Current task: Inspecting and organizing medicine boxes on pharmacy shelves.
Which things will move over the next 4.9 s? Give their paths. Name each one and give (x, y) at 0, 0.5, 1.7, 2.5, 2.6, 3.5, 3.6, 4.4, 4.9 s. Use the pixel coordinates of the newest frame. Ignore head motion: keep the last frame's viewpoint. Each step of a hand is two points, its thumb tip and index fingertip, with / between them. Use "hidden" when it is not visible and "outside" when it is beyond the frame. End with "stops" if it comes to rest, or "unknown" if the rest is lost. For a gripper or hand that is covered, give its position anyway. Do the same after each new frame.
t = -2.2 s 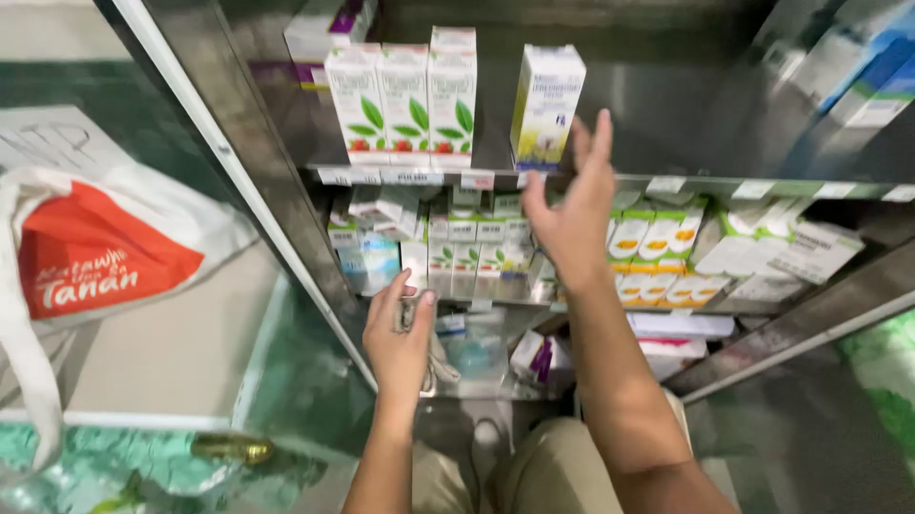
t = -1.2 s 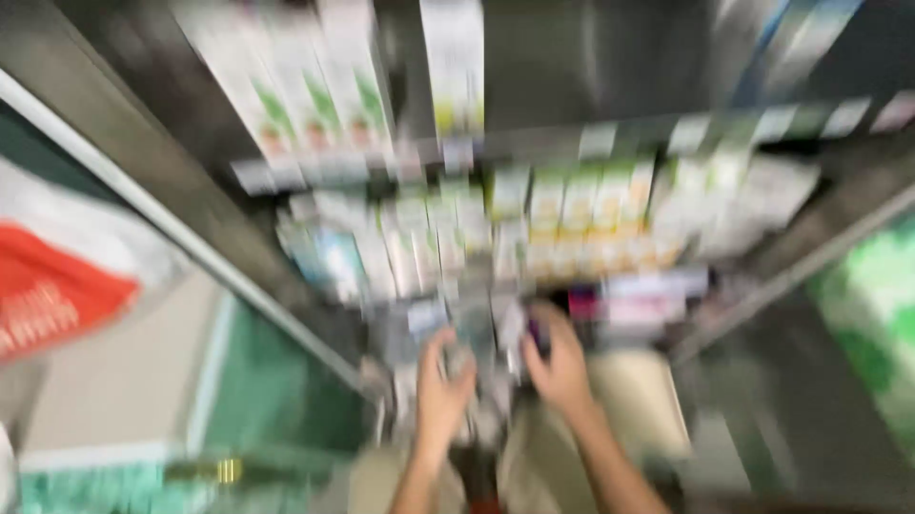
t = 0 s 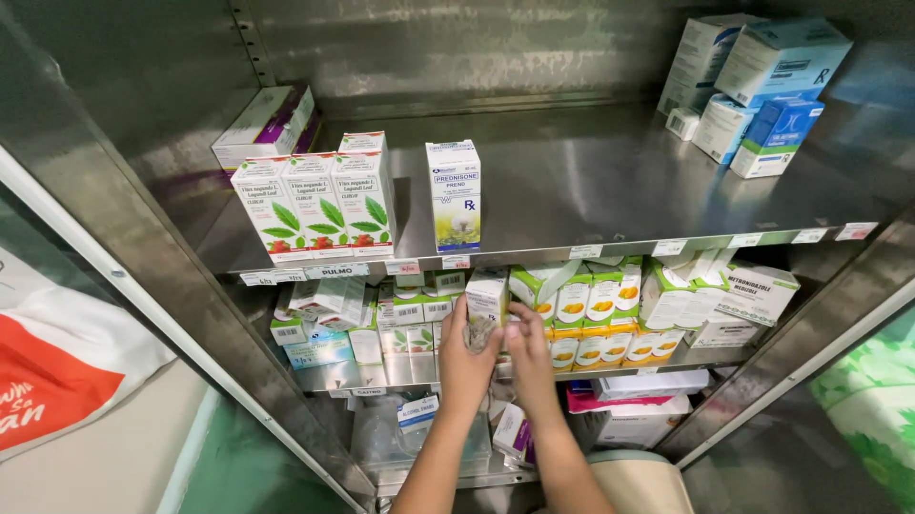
gray cleaning cloth: (478, 334) (482, 323) (477, 472) outside outside outside outside outside outside
white and yellow Prednisone box: (485, 300) (485, 298) (504, 449) outside outside outside outside outside outside
left hand: (500, 335)/(464, 294) (506, 319)/(466, 292) (517, 476)/(472, 425) outside outside outside outside outside outside
right hand: (508, 326)/(508, 303) (535, 275)/(525, 293) (527, 423)/(510, 398) outside outside outside outside outside outside

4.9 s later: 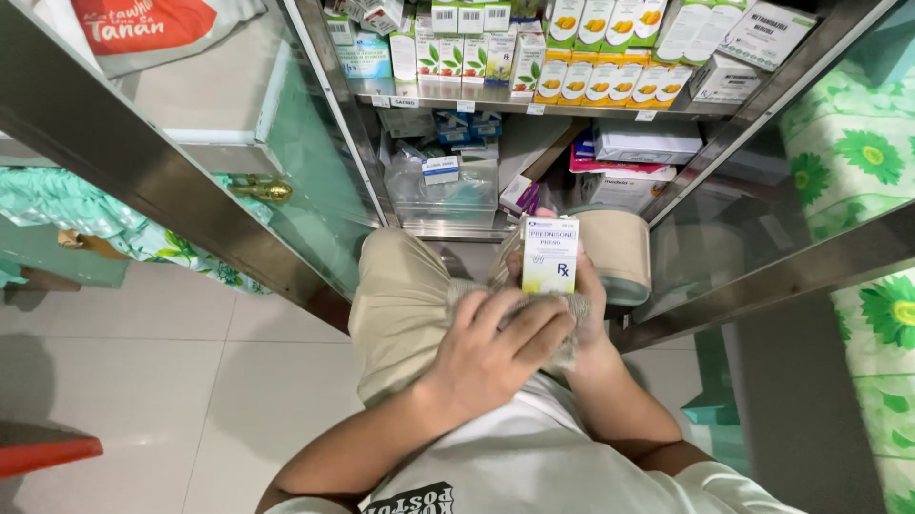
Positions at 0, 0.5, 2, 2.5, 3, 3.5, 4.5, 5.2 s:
gray cleaning cloth: (550, 331) (544, 329) (552, 250) (564, 249) (541, 274) (536, 314) (553, 328) (548, 327)
white and yellow Prednisone box: (549, 271) (533, 284) (538, 293) (547, 279) (541, 279) (531, 280) (545, 277) (539, 276)
left hand: (558, 342)/(579, 309) (542, 343)/(556, 316) (541, 271)/(565, 245) (558, 252)/(586, 222) (544, 288)/(564, 261) (532, 323)/(553, 301) (544, 345)/(565, 314) (534, 343)/(557, 316)
right hand: (587, 240)/(545, 218) (554, 266)/(519, 230) (579, 264)/(526, 251) (599, 252)/(537, 235) (577, 242)/(532, 244) (564, 249)/(520, 225) (571, 257)/(537, 221) (567, 250)/(535, 216)

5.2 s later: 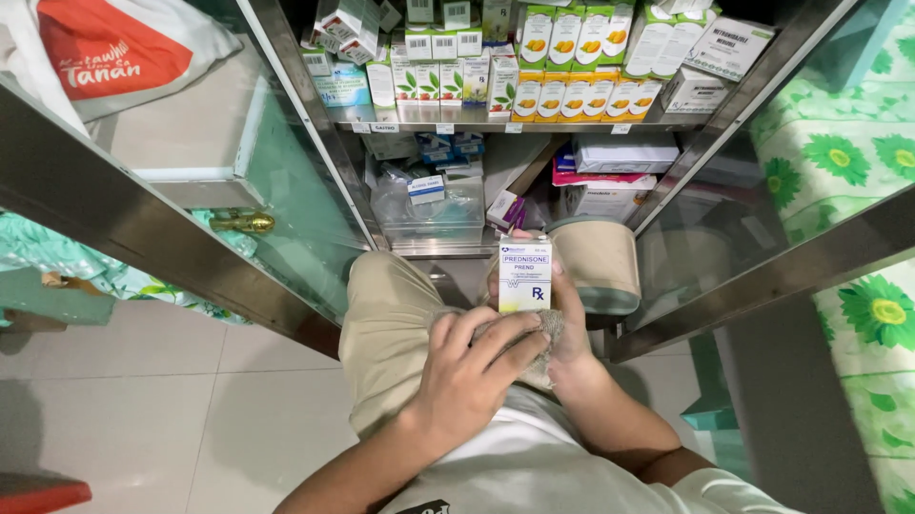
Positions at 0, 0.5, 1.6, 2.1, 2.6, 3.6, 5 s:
gray cleaning cloth: (535, 343) (526, 354) (531, 345) (521, 309) (529, 271) (538, 368) (517, 327)
left hand: (521, 359)/(543, 331) (506, 364)/(528, 341) (508, 341)/(541, 323) (520, 308)/(549, 287) (512, 277)/(544, 244) (525, 376)/(547, 348) (497, 322)/(532, 306)
right hand: (551, 264)/(517, 231) (559, 262)/(499, 254) (574, 250)/(526, 212) (553, 255)/(509, 226) (561, 272)/(521, 255) (563, 255)/(529, 232) (552, 266)/(513, 244)

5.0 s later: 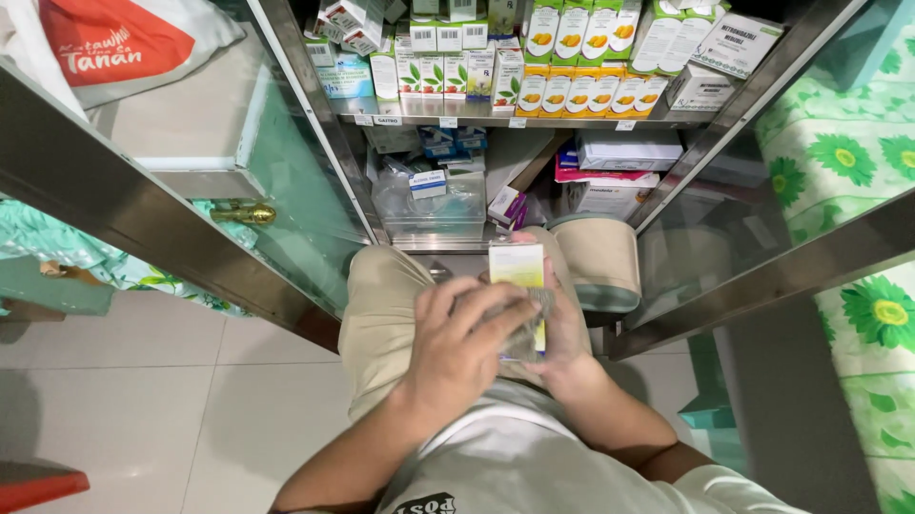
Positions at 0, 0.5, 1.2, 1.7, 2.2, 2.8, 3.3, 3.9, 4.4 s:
gray cleaning cloth: (522, 323) (537, 348) (526, 346) (544, 343) (534, 349) (540, 348) (525, 289) (515, 309) (491, 332)
white and yellow Prednisone box: (518, 297) (530, 282) (522, 285) (537, 289) (539, 298) (539, 290) (529, 311) (521, 305) (516, 267)
left hand: (501, 317)/(537, 302) (518, 352)/(548, 328) (511, 345)/(544, 328) (544, 357)/(558, 334) (525, 357)/(546, 334) (546, 347)/(562, 340) (526, 288)/(541, 264) (502, 303)/(532, 279) (504, 331)/(497, 304)
right hand: (557, 263)/(517, 240) (560, 248)/(530, 227) (561, 250)/(525, 224) (577, 255)/(536, 227) (554, 265)/(500, 247) (560, 268)/(517, 236) (542, 283)/(503, 263) (552, 257)/(503, 259) (554, 243)/(521, 233)

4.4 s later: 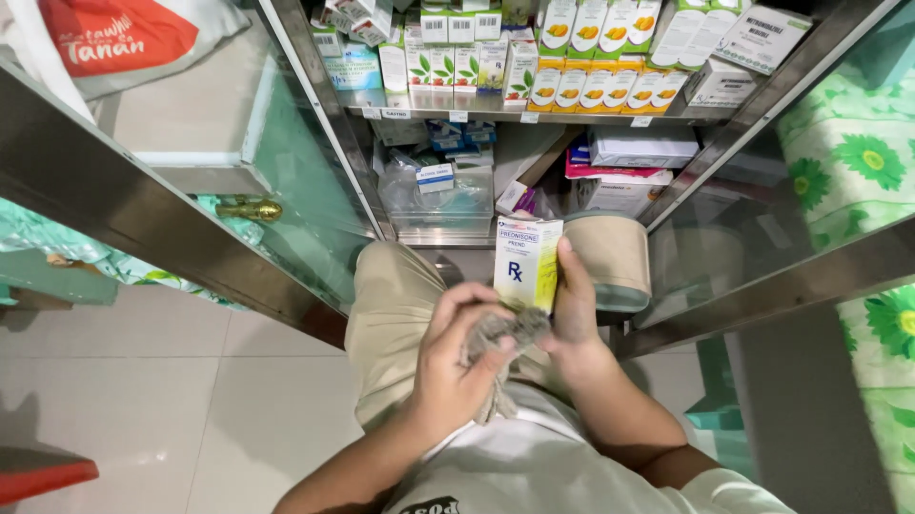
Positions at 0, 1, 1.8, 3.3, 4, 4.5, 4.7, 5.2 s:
gray cleaning cloth: (500, 343) (477, 50) outside (439, 163) (486, 124) (527, 62) (529, 55) (492, 137)
white and yellow Prednisone box: (526, 271) outside outside outside stops
green and white Rx box: hidden hidden hidden (564, 8) (564, 8) (555, 12) (554, 12) (525, 109)
left hand: (514, 343)/(507, 314) (501, 55)/outside outside (455, 165)/(438, 140) (502, 133)/(485, 99) (548, 60)/(511, 39) (551, 48)/(511, 35) (511, 131)/(482, 101)
right hand: (566, 247)/(531, 236) (500, 47)/outside outside (493, 157)/(499, 148) (548, 104)/(560, 88) (560, 46)/(599, 25) (551, 50)/(584, 25) (512, 145)/(532, 128)

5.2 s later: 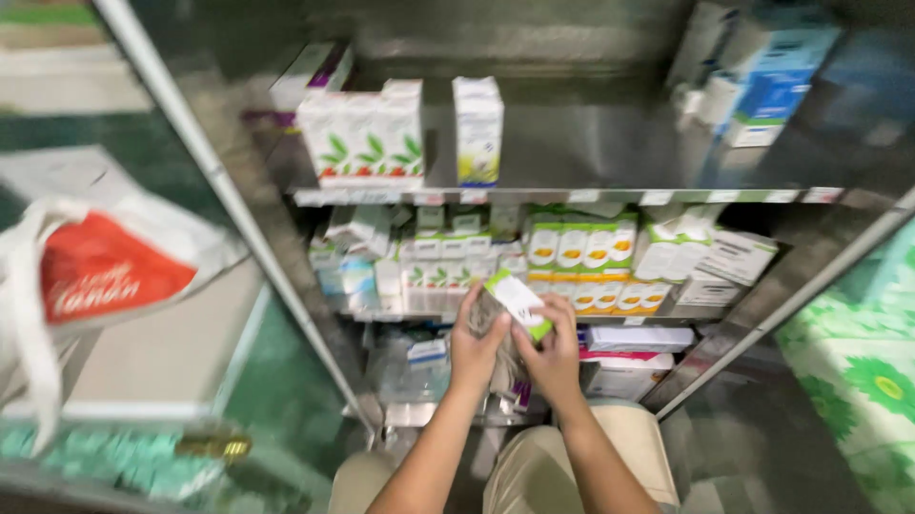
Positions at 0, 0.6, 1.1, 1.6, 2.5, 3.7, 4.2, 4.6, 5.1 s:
gray cleaning cloth: (489, 320) (445, 508) outside outside outside outside outside outside outside
green and white Rx box: (519, 306) (482, 499) outside outside outside outside outside outside outside
left hand: (508, 316)/(478, 282) (468, 513)/(455, 457) outside outside outside outside outside outside outside
right hand: (510, 327)/(530, 312) outside/(491, 456) outside outside outside outside outside outside/(634, 511) outside

